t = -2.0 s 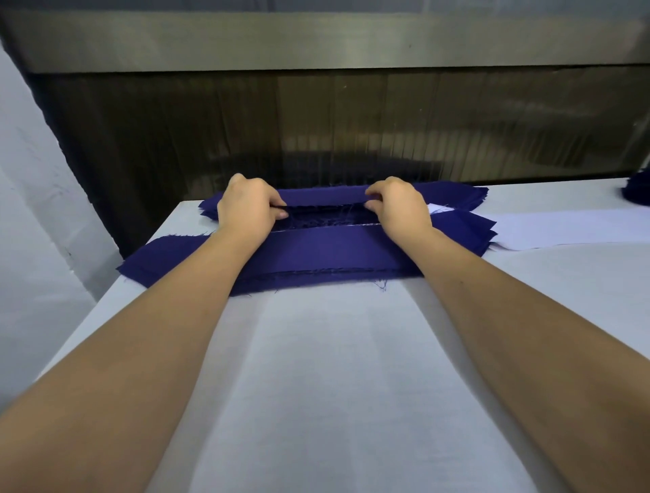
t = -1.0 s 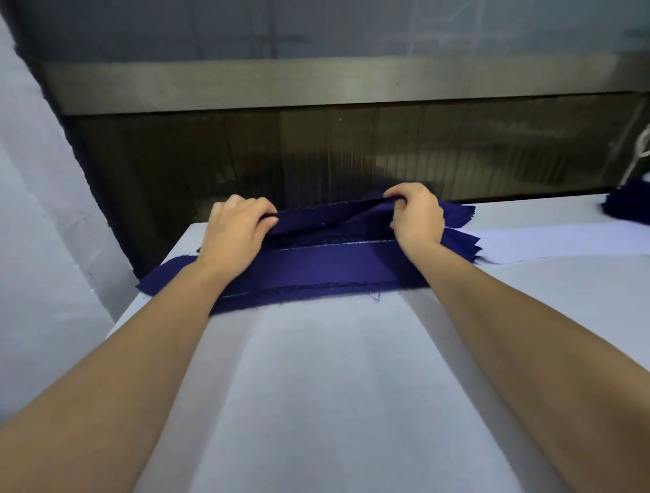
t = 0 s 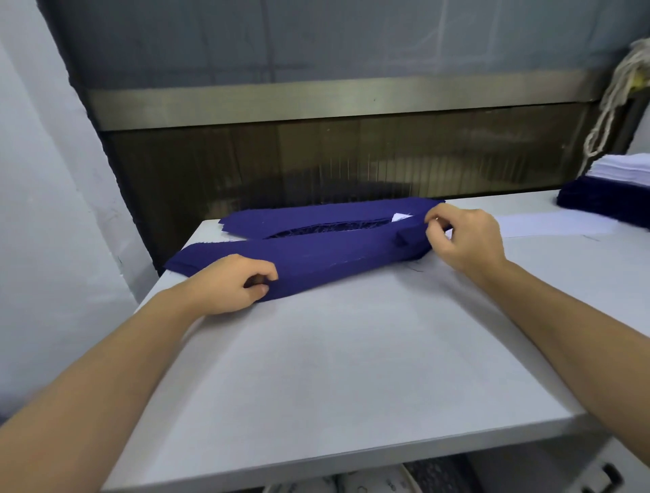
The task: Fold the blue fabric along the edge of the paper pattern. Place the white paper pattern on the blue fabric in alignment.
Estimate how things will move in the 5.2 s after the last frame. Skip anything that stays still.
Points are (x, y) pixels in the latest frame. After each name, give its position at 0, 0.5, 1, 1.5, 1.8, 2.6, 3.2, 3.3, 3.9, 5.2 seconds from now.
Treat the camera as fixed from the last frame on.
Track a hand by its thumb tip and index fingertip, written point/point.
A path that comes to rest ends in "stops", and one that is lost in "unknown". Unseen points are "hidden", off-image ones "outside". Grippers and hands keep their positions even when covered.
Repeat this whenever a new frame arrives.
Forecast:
blue fabric collar piece: (340, 264) (347, 275) (356, 296) stops
white paper pattern strip: (523, 224) (523, 224) (523, 224) (523, 224) (516, 225) (519, 225) (509, 226) (502, 226) (483, 231) (348, 261)
left hand: (264, 285)/(274, 283) (287, 284)/(295, 270) (293, 299)/(304, 282) (296, 296)/(300, 280) (295, 289)/(305, 276) (301, 273)/(311, 269) (369, 237)/(375, 236) (389, 242)/(383, 234) (340, 192)/(352, 191) (240, 258)/(244, 246)
right hand: (437, 222)/(430, 221) (419, 251)/(409, 245) (426, 262)/(435, 262) (444, 236)/(447, 228) (451, 233)/(443, 234) (453, 214)/(451, 220) (411, 194)/(415, 205) (403, 199)/(408, 208) (418, 222)/(410, 211) (470, 233)/(449, 238)

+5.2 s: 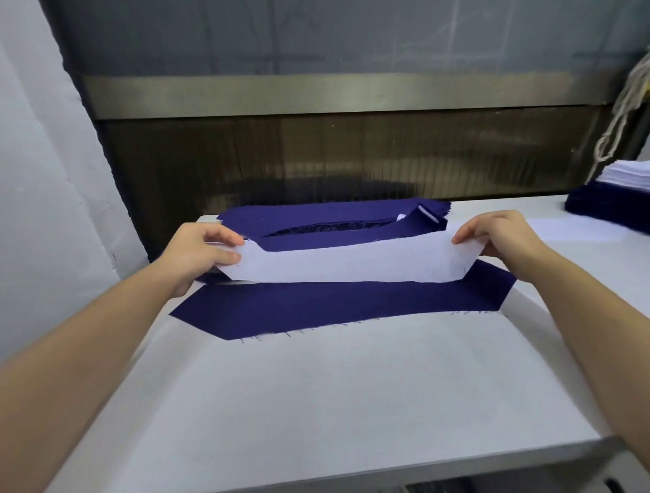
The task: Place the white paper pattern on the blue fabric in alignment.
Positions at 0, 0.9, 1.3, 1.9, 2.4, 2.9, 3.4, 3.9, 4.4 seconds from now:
white paper pattern strip: (350, 262) (353, 280) (352, 285) stops
white paper pattern strip: (564, 229) (564, 229) (564, 229) (564, 229) (564, 229) (564, 229) (564, 229) (535, 226) (537, 222)
left hand: (238, 256)/(242, 244) (242, 277)/(250, 264) (245, 294)/(255, 276) (238, 284)/(252, 268) (239, 290)/(253, 275) (237, 286)/(248, 281) (257, 254)/(270, 248) (301, 244)/(311, 237) (301, 246)/(312, 240)
right hand: (478, 237)/(456, 241) (471, 264)/(456, 254) (478, 270)/(458, 259) (485, 270)/(460, 260) (482, 272)/(463, 265) (473, 253)/(476, 258) (451, 231)/(459, 229) (460, 234)/(463, 243) (475, 224)/(467, 228)

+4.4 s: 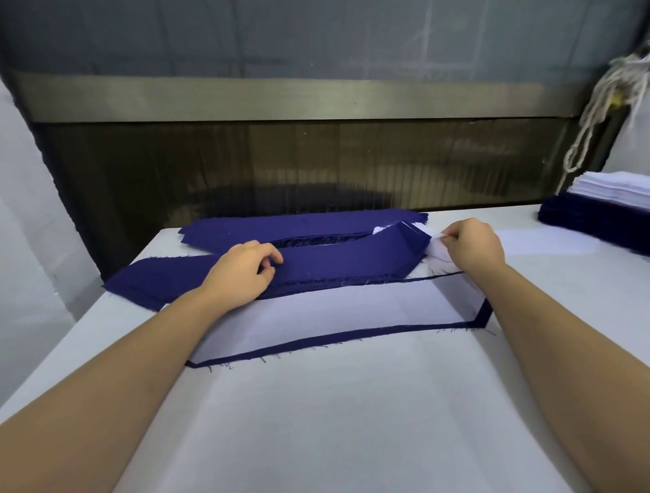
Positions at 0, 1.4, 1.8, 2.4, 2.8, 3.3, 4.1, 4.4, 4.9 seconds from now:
white paper pattern strip: (518, 242) (432, 248) (377, 244) (333, 249) (323, 272) (323, 305) (320, 313) stops
left hand: (270, 263)/(282, 256) (293, 214)/(314, 222) (279, 234)/(286, 235) (234, 247)/(239, 239) (200, 277)/(212, 267) (192, 303)/(201, 287) (184, 322)/(190, 312) (183, 322)/(191, 315) (184, 331)/(191, 321)
right hand: (452, 237)/(445, 241) (336, 240)/(334, 244) (392, 224)/(391, 230) (422, 243)/(417, 228) (441, 257)/(438, 242) (441, 271)/(434, 267) (456, 283)/(433, 277) (463, 282)/(435, 277) (464, 281)/(437, 274)

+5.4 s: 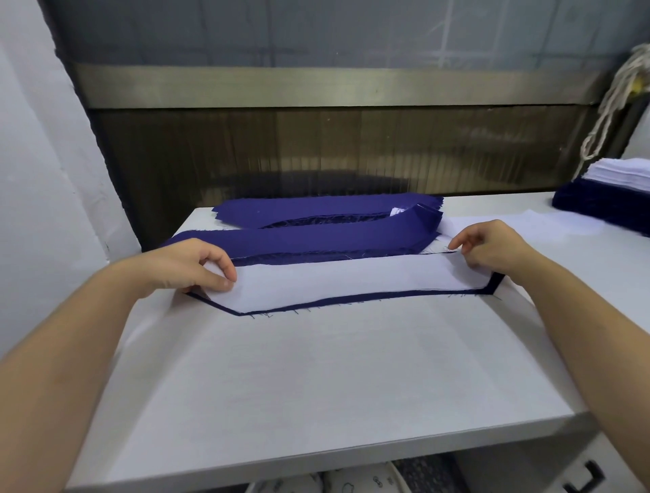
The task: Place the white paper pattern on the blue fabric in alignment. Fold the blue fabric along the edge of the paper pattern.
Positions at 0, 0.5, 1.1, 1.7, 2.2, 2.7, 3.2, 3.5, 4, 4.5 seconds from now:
blue fabric collar piece: (329, 205) (329, 205) (329, 205) (329, 205) (325, 205) (330, 200) (333, 203) (332, 201) (342, 223) (343, 251)
left hand: (231, 286)/(234, 283) (228, 285)/(233, 282) (222, 280)/(230, 277) (273, 219)/(267, 214) (285, 208)/(288, 208) (282, 200)/(284, 197) (277, 195)/(281, 193) (276, 192)/(276, 191) (273, 214)/(272, 223) (270, 239)/(270, 258)
right hand: (478, 255)/(452, 251) (476, 259)/(451, 254) (478, 247)/(460, 252) (379, 207)/(371, 200) (360, 208)/(363, 206) (394, 197)/(390, 195) (386, 192)/(387, 189) (395, 193)/(391, 191) (412, 202)/(407, 202) (423, 232)/(419, 242)

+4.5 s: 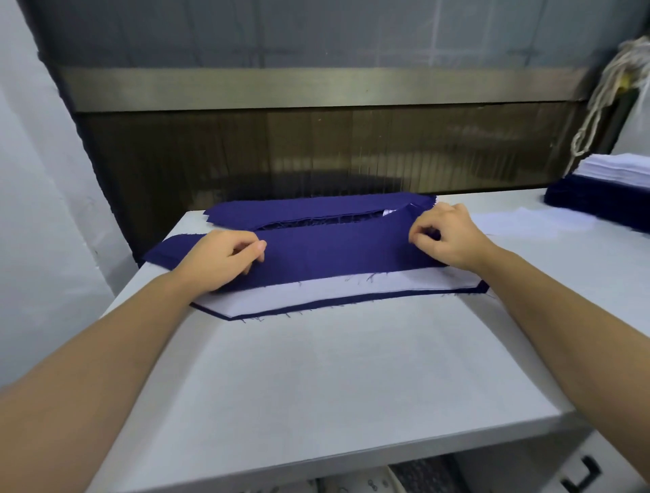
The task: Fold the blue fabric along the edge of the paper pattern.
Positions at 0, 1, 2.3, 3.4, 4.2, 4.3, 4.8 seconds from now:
blue fabric collar piece: (340, 301) (340, 301) (340, 301) hidden (320, 299) stops
blue fabric collar piece: (335, 252) (338, 247) (341, 280) (343, 282) (336, 254) stops
left hand: (260, 242)/(261, 261) (228, 237)/(229, 237) (244, 273)/(237, 273) (240, 280)/(240, 270) (222, 242)/(233, 241) stops
right hand: (416, 231)/(412, 242) (455, 210)/(460, 210) (456, 235)/(462, 233) (453, 256)/(469, 246) (442, 225)/(454, 218) (439, 217)/(449, 209) (440, 228)/(443, 221)

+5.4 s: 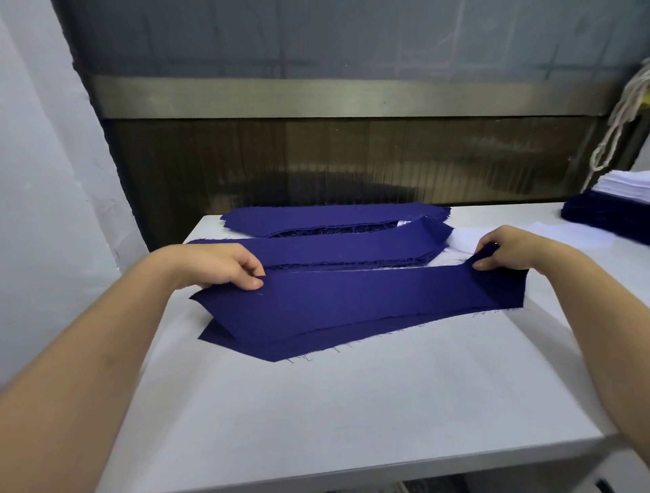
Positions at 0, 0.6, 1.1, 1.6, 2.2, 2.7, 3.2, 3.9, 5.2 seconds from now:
blue fabric collar piece: (357, 296) (355, 292) (357, 290) (353, 292) (353, 289) (353, 271) (357, 265) (352, 294) (350, 304)
left hand: (258, 283)/(263, 294) (250, 285)/(244, 289) (256, 279)/(274, 287) (251, 279)/(266, 285) (270, 244)/(293, 254) (271, 229)/(284, 238) (253, 234)/(264, 242) (249, 277)/(248, 285) (247, 305)/(244, 293)
right hand: (473, 267)/(475, 260) (471, 269)/(477, 258) (474, 269)/(475, 260) (473, 265)/(473, 255) (348, 314)/(341, 265) (349, 300)/(340, 261) (451, 281)/(434, 265) (501, 263)/(479, 266) (495, 277)/(478, 277)

